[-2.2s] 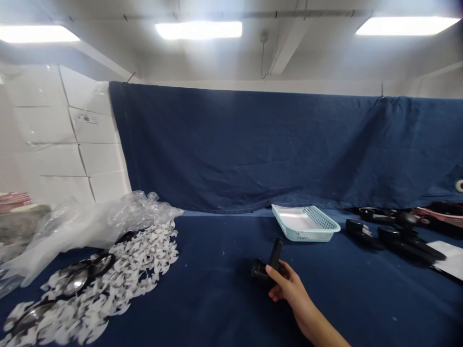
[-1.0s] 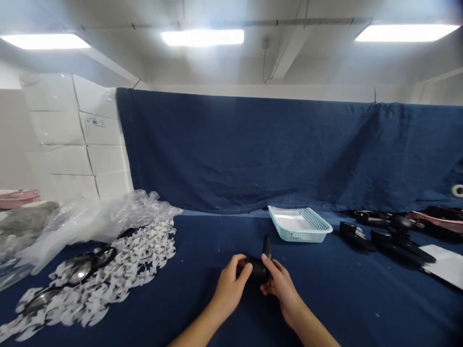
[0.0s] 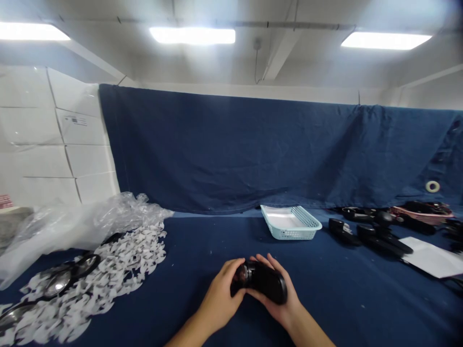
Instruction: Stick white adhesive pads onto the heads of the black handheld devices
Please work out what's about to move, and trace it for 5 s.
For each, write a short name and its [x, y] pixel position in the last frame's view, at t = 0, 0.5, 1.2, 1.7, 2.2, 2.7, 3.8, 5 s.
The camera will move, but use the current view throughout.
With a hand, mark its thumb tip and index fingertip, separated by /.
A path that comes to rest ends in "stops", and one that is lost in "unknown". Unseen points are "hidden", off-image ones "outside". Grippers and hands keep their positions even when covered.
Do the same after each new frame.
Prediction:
black handheld device with round head: [261, 280] [262, 281] [263, 284] [257, 286] [244, 272] [255, 279] [267, 272] [277, 272]
left hand: [239, 291]/[247, 261] [243, 279]/[245, 260] [244, 284]/[247, 265] [241, 271]/[240, 261] [231, 258]/[234, 255] [238, 266]/[236, 255] outside/[283, 298] [275, 344]/[281, 300]
right hand: [268, 258]/[260, 256] [266, 266]/[256, 253] [265, 271]/[253, 253] [261, 273]/[251, 255] [264, 260]/[255, 253] [259, 257]/[248, 259] [268, 256]/[253, 265] [279, 253]/[264, 251]

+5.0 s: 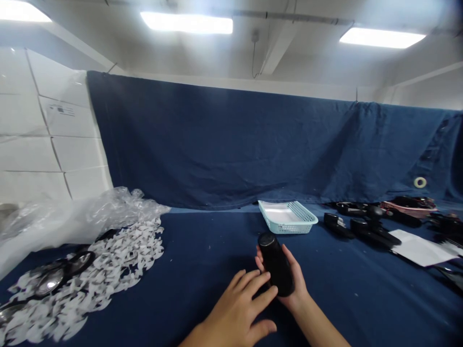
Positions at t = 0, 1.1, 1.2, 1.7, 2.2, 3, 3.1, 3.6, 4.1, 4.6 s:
black handheld device with round head: [276, 264] [263, 273] [265, 271] [279, 264] [267, 275] [259, 284] stops
left hand: [275, 333]/[281, 291] [273, 316]/[275, 278] [275, 323]/[279, 284] [272, 316]/[276, 285] [251, 288]/[251, 257] [245, 273]/[241, 252] [246, 276]/[242, 252] stops
right hand: [278, 247]/[262, 244] [262, 252]/[251, 256] [264, 250]/[253, 257] [280, 246]/[269, 244] [267, 249]/[259, 257] [254, 258]/[242, 269] [255, 258]/[244, 268] stops

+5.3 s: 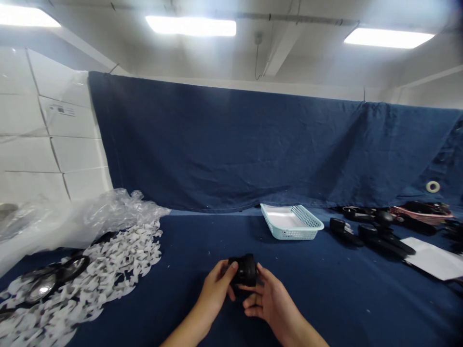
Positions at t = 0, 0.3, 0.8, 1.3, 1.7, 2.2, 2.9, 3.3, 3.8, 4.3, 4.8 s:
black handheld device with round head: [245, 271] [244, 267] [247, 266] [248, 276] [253, 283] [252, 298] [256, 285] [259, 283] [260, 284] [256, 289] [253, 294]
left hand: [237, 262]/[239, 267] [234, 260]/[237, 274] [242, 273]/[240, 267] [241, 271]/[234, 256] [240, 272]/[236, 255] [244, 279]/[241, 261] [248, 287]/[241, 259] [255, 305]/[246, 262] [259, 321]/[248, 263] [261, 321]/[242, 259] [247, 282]/[237, 258]
right hand: [257, 264]/[242, 276] [252, 262]/[242, 277] [257, 261]/[245, 281] [255, 265]/[241, 272] [259, 263]/[240, 275] [253, 274]/[240, 275] [264, 265]/[254, 268] [266, 263]/[258, 266] [267, 264]/[259, 267] [259, 265]/[251, 267] [253, 269]/[247, 265]

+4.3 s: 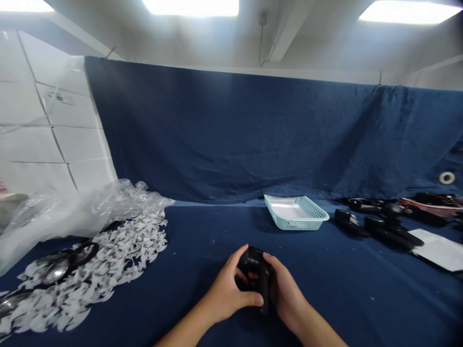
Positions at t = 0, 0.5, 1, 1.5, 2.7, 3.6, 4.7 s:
left hand: [265, 305]/[246, 247] [251, 268]/[241, 246] [255, 282]/[245, 247] [257, 303]/[242, 241] [252, 288]/[239, 243] [248, 280]/[242, 246] [243, 267]/[245, 250]

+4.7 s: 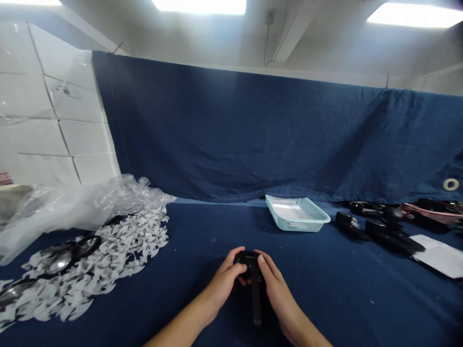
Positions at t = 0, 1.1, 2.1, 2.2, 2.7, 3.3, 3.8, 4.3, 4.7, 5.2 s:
left hand: [244, 266]/[246, 249] [254, 301]/[245, 245] [254, 286]/[246, 246] [253, 283]/[246, 246] [254, 277]/[246, 248] [258, 301]/[244, 246] [259, 308]/[243, 248] [255, 291]/[239, 248] [251, 279]/[237, 248] [251, 282]/[240, 249]

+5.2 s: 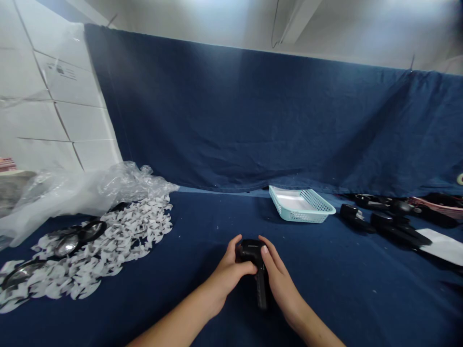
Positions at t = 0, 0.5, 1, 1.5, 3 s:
black handheld device with round head: [258, 265] [260, 265] [260, 266] [265, 265] [287, 264]
left hand: [255, 269]/[243, 237] [260, 287]/[245, 236] [265, 303]/[240, 234] [266, 298]/[250, 237] [267, 292]/[280, 263]
right hand: [264, 244]/[258, 238] [267, 242]/[259, 238] [267, 240]/[260, 238] [270, 240]/[260, 245] [283, 240]/[261, 234]

